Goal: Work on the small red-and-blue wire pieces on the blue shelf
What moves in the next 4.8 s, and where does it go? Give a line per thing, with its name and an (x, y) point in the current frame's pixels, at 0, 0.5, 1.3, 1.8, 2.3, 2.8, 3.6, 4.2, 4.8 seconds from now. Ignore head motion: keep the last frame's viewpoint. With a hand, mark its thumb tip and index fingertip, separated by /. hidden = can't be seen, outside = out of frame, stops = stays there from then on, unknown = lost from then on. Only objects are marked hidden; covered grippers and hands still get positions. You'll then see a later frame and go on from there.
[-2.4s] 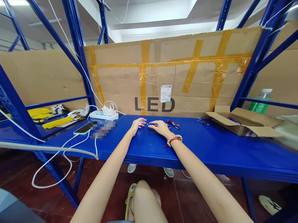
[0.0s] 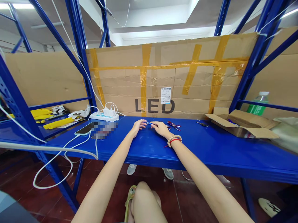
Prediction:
right hand: (151, 124)/(148, 123) (151, 126)/(149, 124) (150, 128)/(149, 126) (149, 127)/(149, 125) (148, 127)/(148, 126) (148, 129)/(148, 127) (149, 127)/(148, 126) (149, 125)/(149, 126) (149, 124)/(149, 128)

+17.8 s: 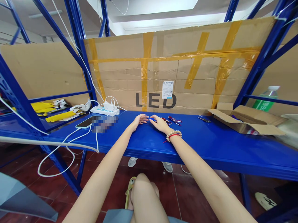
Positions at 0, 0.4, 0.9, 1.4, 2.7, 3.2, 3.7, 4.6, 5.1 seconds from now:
small blue pen-like piece: (153, 120) (153, 120) (153, 121) (151, 122) (158, 120) (158, 120) (158, 121) (163, 119) (163, 120)
right hand: (150, 120)/(149, 118) (149, 120)/(149, 121) (149, 121)/(148, 122) (147, 124)/(147, 123) (159, 122)/(158, 116) (162, 121)/(159, 120) (159, 121)/(159, 121) (166, 121)/(164, 119) (164, 122)/(169, 119)

